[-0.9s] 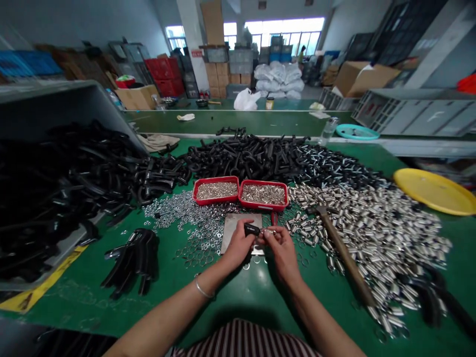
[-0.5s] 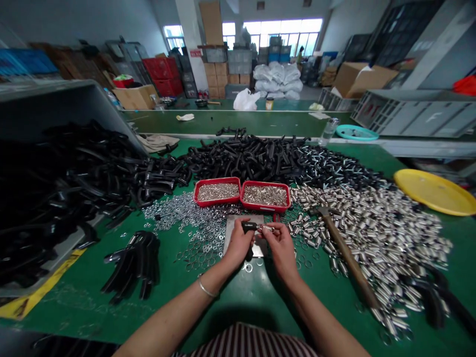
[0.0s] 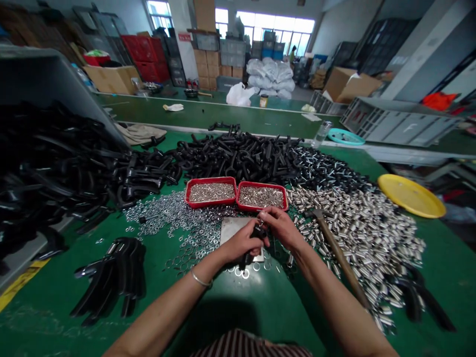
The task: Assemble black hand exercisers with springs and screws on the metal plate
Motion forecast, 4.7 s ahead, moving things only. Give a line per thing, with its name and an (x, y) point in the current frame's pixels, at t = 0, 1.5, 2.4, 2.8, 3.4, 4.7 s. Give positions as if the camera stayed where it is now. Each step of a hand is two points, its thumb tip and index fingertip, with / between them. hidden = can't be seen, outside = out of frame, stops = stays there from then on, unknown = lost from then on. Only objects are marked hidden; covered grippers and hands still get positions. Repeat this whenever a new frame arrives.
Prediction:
black plastic exerciser handle: (249, 252) (243, 239) (239, 235) (240, 240) (243, 247) (246, 241)
small silver metal sleeve: (260, 223) (236, 215) (235, 212) (234, 214) (237, 218) (246, 235)
left hand: (265, 243)/(265, 229) (243, 217)/(244, 220) (246, 212)/(246, 221) (244, 214)/(245, 222) (249, 219)/(249, 224) (250, 232)/(250, 234)
right hand: (262, 214)/(261, 217) (246, 231)/(248, 228) (313, 180)/(315, 177) (309, 185)/(305, 183) (260, 236)/(262, 235) (255, 237)/(249, 260)

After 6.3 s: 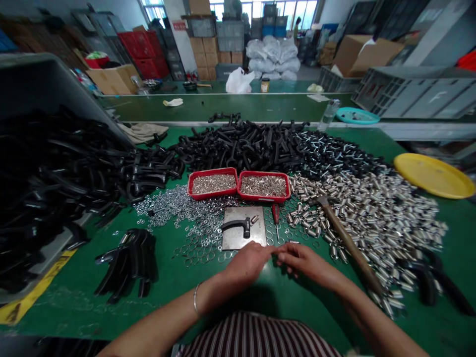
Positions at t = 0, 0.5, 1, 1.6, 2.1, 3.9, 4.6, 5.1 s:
black plastic exerciser handle: (237, 224) (238, 224) (242, 225) (243, 226) (240, 227) (264, 248) (264, 255) (262, 262)
black handle with coil spring: hidden hidden hidden hidden hidden (225, 136) (239, 254) (239, 260)
wooden-handled hammer: (347, 242) (342, 236) (349, 233) (302, 238) (291, 229) (306, 240) stops
left hand: (270, 252)/(276, 249) (244, 214)/(244, 216) (248, 214)/(246, 218) (249, 216)/(248, 219) (250, 240)/(248, 205) (215, 118)/(223, 125) (246, 206)/(251, 217) (253, 216)/(257, 228)
right hand: (281, 250)/(279, 252) (332, 222)/(337, 220) (325, 206)/(327, 212) (286, 231)/(284, 233) (279, 230)/(272, 222) (277, 228)/(263, 235) (263, 225)/(266, 232) (257, 230)/(260, 235)

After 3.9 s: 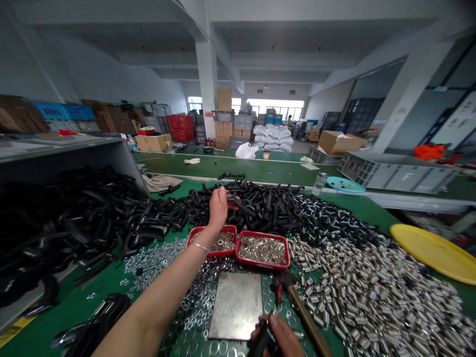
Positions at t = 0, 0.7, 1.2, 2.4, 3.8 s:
black plastic exerciser handle: (260, 341) (259, 355) outside (235, 324) (232, 330)
black handle with coil spring: (231, 203) (230, 351) outside (224, 306) (231, 300)
left hand: (225, 189)/(231, 193) (242, 278)/(247, 292) (250, 291)/(253, 307) (246, 262)/(244, 263) (233, 296)/(234, 300)
right hand: (275, 311)/(260, 319) (260, 306)/(263, 316) (252, 312)/(256, 320) (264, 256)/(265, 257) (254, 287)/(256, 295)

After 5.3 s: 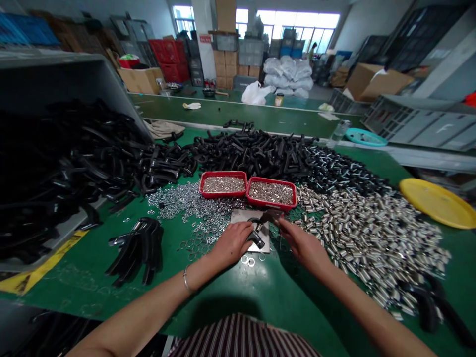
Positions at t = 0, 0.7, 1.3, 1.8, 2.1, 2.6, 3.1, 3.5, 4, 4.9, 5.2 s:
black plastic exerciser handle: (252, 239) (242, 246) (249, 242) (257, 238) (256, 239) (253, 242) (256, 240) (254, 242) (255, 237) stops
black handle with coil spring: (248, 224) (249, 229) (242, 227) (242, 236) stops
wooden-handled hammer: (295, 241) (321, 241) (328, 241) stops
red-handled awl: (282, 227) (282, 227) (281, 221) (267, 207) (262, 208) (248, 211) (265, 208) (246, 210) (277, 225) (282, 236) (282, 236)
left hand: (252, 243)/(256, 230) (250, 232)/(247, 213) (245, 232)/(250, 215) (246, 237)/(243, 221) (246, 236)/(242, 220) (244, 237)/(242, 220) (243, 236)/(243, 221) (244, 236)/(243, 220) (239, 224)/(241, 213) (213, 183)/(214, 184) (214, 184)/(215, 184)
right hand: (285, 235)/(277, 220) (309, 222)/(307, 215) (280, 222)/(286, 224) (261, 207)/(262, 209) (256, 208)/(258, 209) (244, 213)/(247, 212) (261, 209)/(262, 210) (244, 216)/(247, 215) (280, 228)/(284, 230) (235, 183)/(236, 184) (237, 179)/(236, 181)

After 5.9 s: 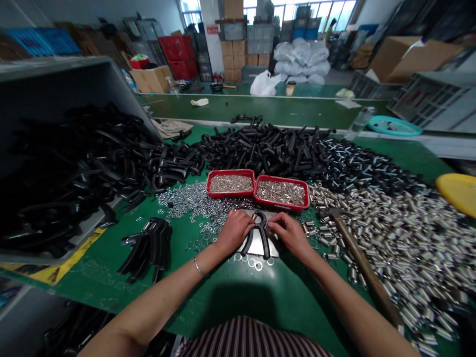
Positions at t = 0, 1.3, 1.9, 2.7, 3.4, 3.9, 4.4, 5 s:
black handle with coil spring: (249, 239) (249, 238) (247, 237) (253, 226) (248, 237) (248, 237) (247, 239) (245, 226)
wooden-handled hammer: (358, 260) (358, 260) (357, 252) (297, 232) (325, 249) (362, 260) stops
red-handled awl: (292, 242) (292, 242) (292, 242) (292, 242) (292, 242) (291, 242) (285, 207) (256, 222)
left hand: (255, 224)/(253, 224) (254, 209)/(255, 211) (260, 212)/(258, 213) (256, 232)/(260, 224) (222, 182)/(223, 183) (223, 179)/(224, 179) (251, 221)/(253, 222) (249, 240)/(253, 241)
right hand: (269, 223)/(270, 224) (257, 227)/(255, 228) (339, 241)/(339, 231) (284, 227)/(287, 232) (317, 237)/(316, 248) (297, 245)/(296, 239) (279, 207)/(281, 210) (253, 219)/(257, 218)

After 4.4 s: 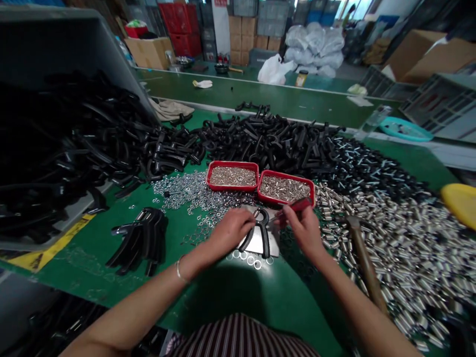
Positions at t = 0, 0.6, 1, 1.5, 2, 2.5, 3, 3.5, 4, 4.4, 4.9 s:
black handle with coil spring: (248, 236) (246, 222) (247, 222) (249, 235) (259, 220) (258, 220) (257, 219) (259, 221) (249, 233) stops
wooden-handled hammer: (367, 267) (367, 267) (367, 267) (367, 267) (369, 268) (380, 258) (332, 261) (323, 269) (319, 274) (317, 277) (313, 250)
red-handled awl: (295, 208) (259, 219) (262, 209) (292, 222) stops
left hand: (254, 218)/(256, 220) (250, 238)/(254, 239) (251, 238)/(254, 238) (259, 220)/(257, 221) (260, 224)/(258, 222) (252, 232)/(262, 223) (250, 231)/(260, 221) (262, 221)/(258, 223) (260, 220)/(258, 220) (262, 223)/(259, 225) (255, 246)/(247, 239)
right hand: (287, 207)/(288, 210) (257, 217)/(261, 216) (257, 210)/(260, 209) (299, 227)/(301, 223) (359, 253)/(365, 252) (368, 250)/(373, 254) (328, 262)/(323, 251) (317, 269)/(312, 260) (313, 273)/(307, 262) (311, 276)/(304, 264) (306, 255)/(297, 238)

